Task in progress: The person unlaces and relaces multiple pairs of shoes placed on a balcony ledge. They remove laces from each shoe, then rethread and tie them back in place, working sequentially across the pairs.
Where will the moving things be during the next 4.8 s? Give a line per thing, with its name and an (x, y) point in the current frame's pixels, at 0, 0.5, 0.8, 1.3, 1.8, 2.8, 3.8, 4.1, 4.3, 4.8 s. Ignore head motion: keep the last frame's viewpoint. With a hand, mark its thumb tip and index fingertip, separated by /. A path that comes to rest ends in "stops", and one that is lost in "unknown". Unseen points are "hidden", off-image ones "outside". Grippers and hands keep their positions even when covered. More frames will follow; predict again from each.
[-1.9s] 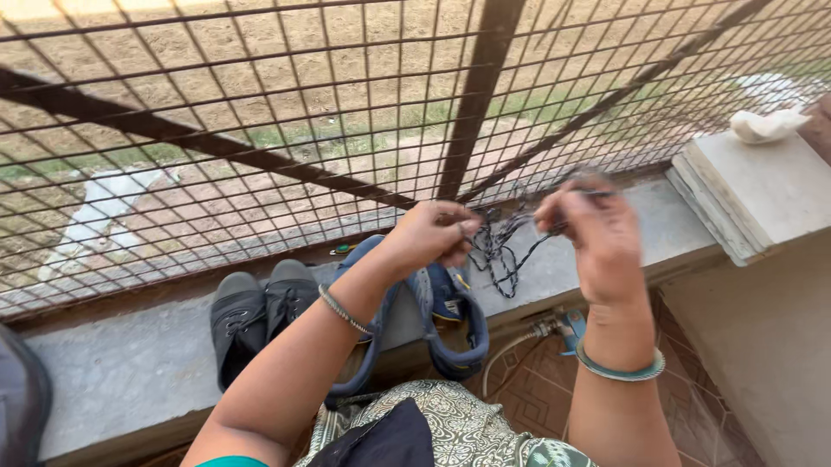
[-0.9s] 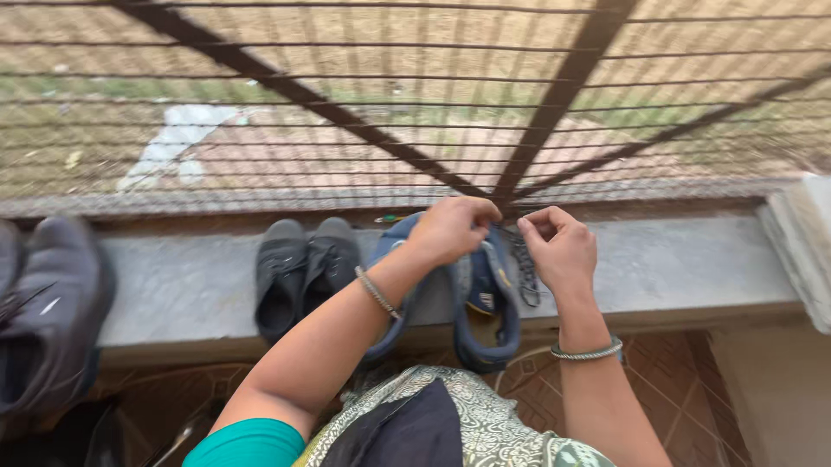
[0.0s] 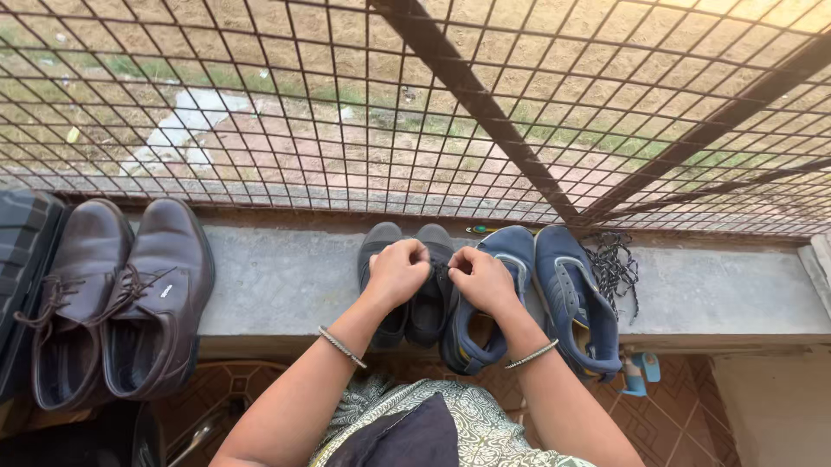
black shoelace: (438, 266) (452, 266) (464, 267) (459, 274) (438, 268) (433, 269) (409, 260) (409, 248) (413, 246) (427, 249)
left hand: (424, 259)/(423, 258) (437, 265)/(434, 240) (429, 250)/(434, 232) (441, 250)/(456, 233) (427, 246)/(425, 243) (428, 287)/(425, 281) (375, 218)/(389, 230) (372, 208)/(373, 230) (384, 213)/(384, 235) (389, 221)/(393, 237)
right hand: (454, 274)/(456, 270) (463, 271)/(464, 256) (505, 244)/(502, 229) (489, 259)/(494, 248) (442, 288)/(448, 281) (442, 270)/(439, 256) (429, 297)/(436, 271) (424, 283)/(426, 252) (418, 276)/(423, 261) (463, 262)/(442, 274)

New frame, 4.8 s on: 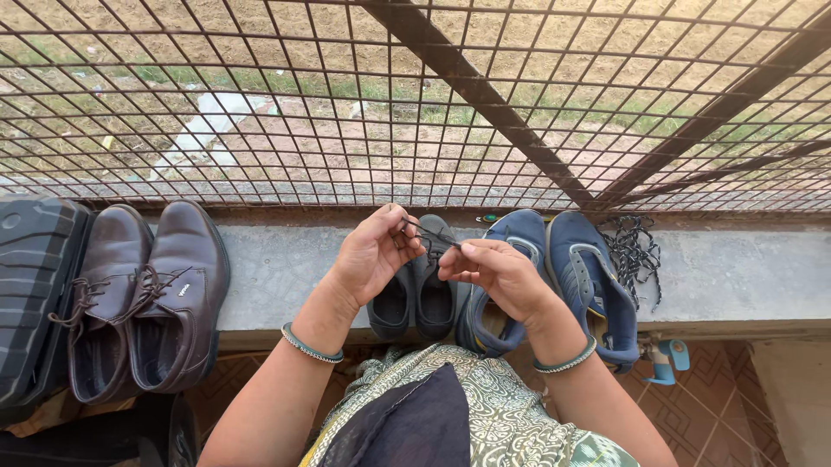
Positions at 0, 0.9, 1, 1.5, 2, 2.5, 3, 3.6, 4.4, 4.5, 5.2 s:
black shoelace: (432, 235) (461, 245) (461, 246) (448, 235) (437, 254) (441, 253) (454, 256) (445, 257) (460, 266) (459, 265) (449, 262)
left hand: (393, 208)/(397, 224) (452, 249)/(455, 239) (455, 253)/(458, 239) (420, 223)/(427, 231) (385, 229)/(378, 201) (426, 265)/(430, 235) (439, 263)/(443, 255) (435, 259)/(433, 253) (456, 269)/(448, 271) (454, 264)/(458, 262) (420, 282)/(437, 283)
right hand: (469, 246)/(448, 259) (466, 262)/(479, 258) (463, 263)/(478, 256) (466, 255)/(476, 254) (453, 263)/(450, 238) (460, 269)/(456, 245) (456, 273)/(457, 248) (460, 271)/(460, 245) (454, 273)/(455, 262) stops

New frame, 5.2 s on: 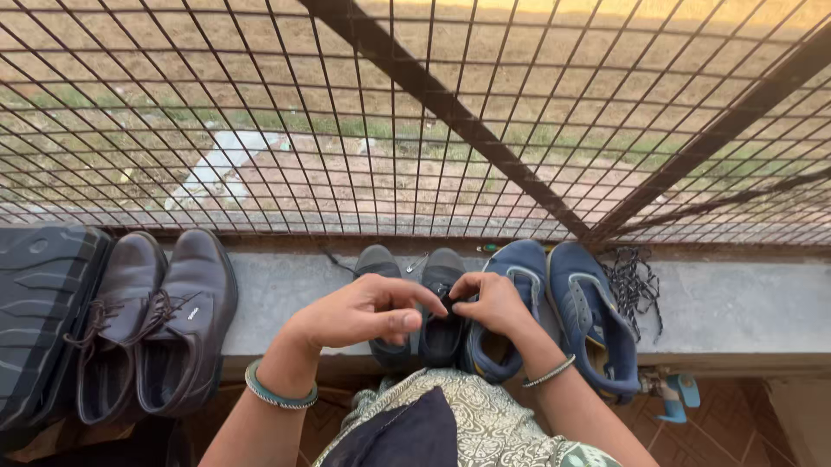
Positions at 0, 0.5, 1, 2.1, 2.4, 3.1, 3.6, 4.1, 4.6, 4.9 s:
black canvas shoe: (441, 306) (443, 311) (443, 312) (443, 312) (442, 315) (430, 320) stops
left hand: (411, 318)/(430, 320) (441, 301)/(434, 286) (433, 301)/(433, 287) (447, 302)/(447, 295) (437, 319)/(441, 292) (430, 310)/(433, 298) (420, 295)/(423, 292) (430, 320)/(434, 299) (426, 313)/(433, 297) (428, 310)/(428, 300)
right hand: (456, 309)/(455, 296) (454, 309)/(453, 290) (445, 303)/(452, 300) (462, 289)/(465, 289) (453, 294)/(465, 300) (449, 315)/(448, 311) (441, 321)/(446, 316) (450, 327)/(456, 318) (451, 327)/(455, 318) (447, 323)/(450, 297)

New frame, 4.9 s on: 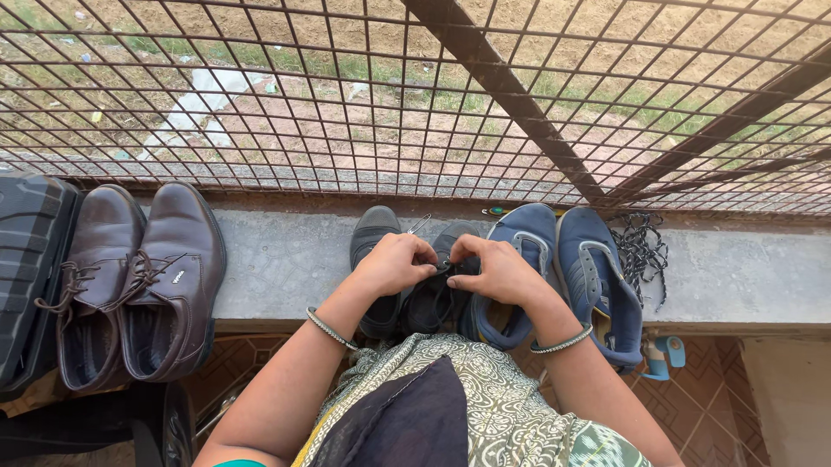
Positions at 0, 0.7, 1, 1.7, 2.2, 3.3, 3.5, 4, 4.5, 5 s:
black shoelace: (443, 267) (436, 251) (433, 249) (426, 241) (421, 235) (426, 232) (428, 233) (429, 256) (442, 255) (448, 257)
left hand: (432, 272)/(432, 261) (431, 246)/(428, 246) (426, 242)/(422, 240) (410, 218)/(409, 221) (412, 223)/(410, 222) (415, 220)/(415, 219) (417, 215)/(410, 223) (410, 242)/(397, 210) (429, 265)/(428, 250) (433, 276)/(437, 257)
right hand: (452, 285)/(455, 259) (438, 261)/(442, 240) (439, 260)/(446, 253) (433, 234)/(424, 238) (426, 237)/(420, 248) (429, 247)/(428, 241) (442, 246)/(431, 257) (454, 285)/(465, 272) (458, 285)/(457, 275) (439, 285)/(442, 278)

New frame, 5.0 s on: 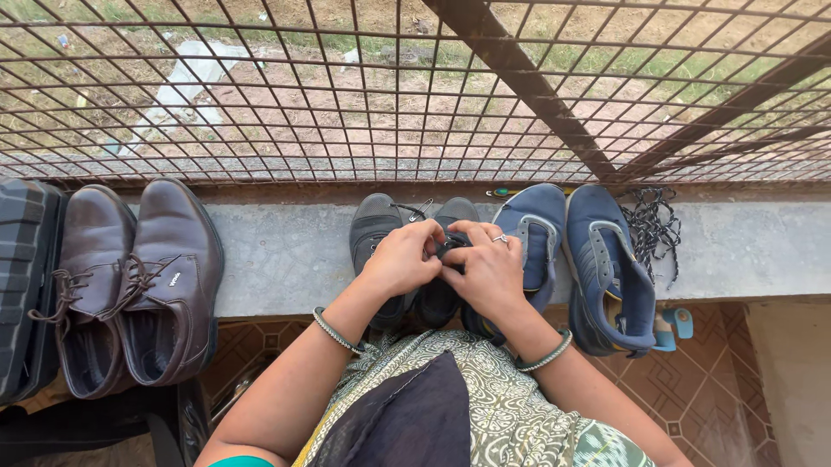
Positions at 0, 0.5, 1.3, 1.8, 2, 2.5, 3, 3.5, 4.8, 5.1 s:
black canvas shoe: (371, 241) (371, 241) (371, 241) (380, 252) (391, 247) (396, 239) (241, 255) (62, 260) (111, 248) (111, 248)
black canvas shoe: (447, 259) (449, 258) (444, 265) (455, 256) (462, 250) (449, 243) (297, 244) (114, 221) (173, 248) (173, 248)
brown leather dress shoe: (93, 288) (93, 288) (93, 288) (93, 288) (93, 288) (93, 288) (86, 288) (205, 358) (395, 264) (425, 266)
brown leather dress shoe: (171, 280) (171, 280) (171, 280) (171, 280) (171, 280) (171, 280) (178, 272) (278, 346) (495, 267) (502, 267)
black shoelace: (449, 243) (454, 258) (445, 264) (447, 242) (443, 238) (441, 232) (310, 222) (118, 208) (158, 234) (158, 234)
brown shoelace: (139, 279) (139, 279) (139, 279) (139, 279) (139, 279) (139, 279) (162, 266) hidden (487, 264) (492, 261)
left hand: (435, 262)/(438, 242) (443, 279)/(436, 238) (422, 262)/(418, 225) (420, 293)/(406, 255) (421, 295)/(409, 235) (345, 297)/(331, 262) (221, 358)/(177, 338) (275, 432)/(251, 419) (469, 373)/(458, 351) (476, 370)/(482, 340)
right hand: (441, 271)/(443, 263) (468, 290)/(482, 284) (479, 314)/(472, 312) (427, 324)/(427, 284) (430, 303)/(414, 292) (405, 307)/(406, 270) (283, 317)/(288, 295) (135, 302)/(130, 283) (484, 317)/(481, 295) (485, 306)/(483, 290)

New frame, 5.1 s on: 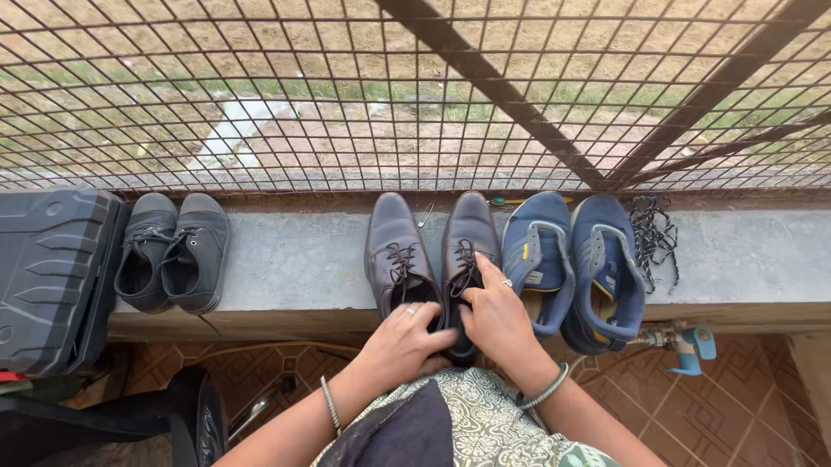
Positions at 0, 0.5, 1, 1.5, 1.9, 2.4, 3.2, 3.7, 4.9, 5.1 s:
brown leather dress shoe: (469, 266) (447, 267) stops
brown shoelace: (464, 262) (444, 265) (462, 264) (472, 242) (450, 245) (451, 249) (459, 261) (461, 267) (453, 253) (452, 258)
left hand: (447, 366)/(452, 337) (426, 271)/(432, 251) (458, 256)/(459, 249) (453, 242)/(458, 243) (452, 266)/(455, 223) (453, 235)/(459, 231) (453, 273)/(450, 268) (456, 278)/(453, 266) (440, 245)/(442, 248) (440, 252)/(445, 249)
right hand: (461, 307)/(459, 292) (471, 273)/(486, 252) (471, 268)/(472, 256) (504, 233)/(505, 216) (484, 252)/(485, 199) (455, 266)/(461, 242) (469, 265)/(466, 257) (470, 270)/(474, 265) (478, 250)/(467, 245) (534, 244)/(523, 241)

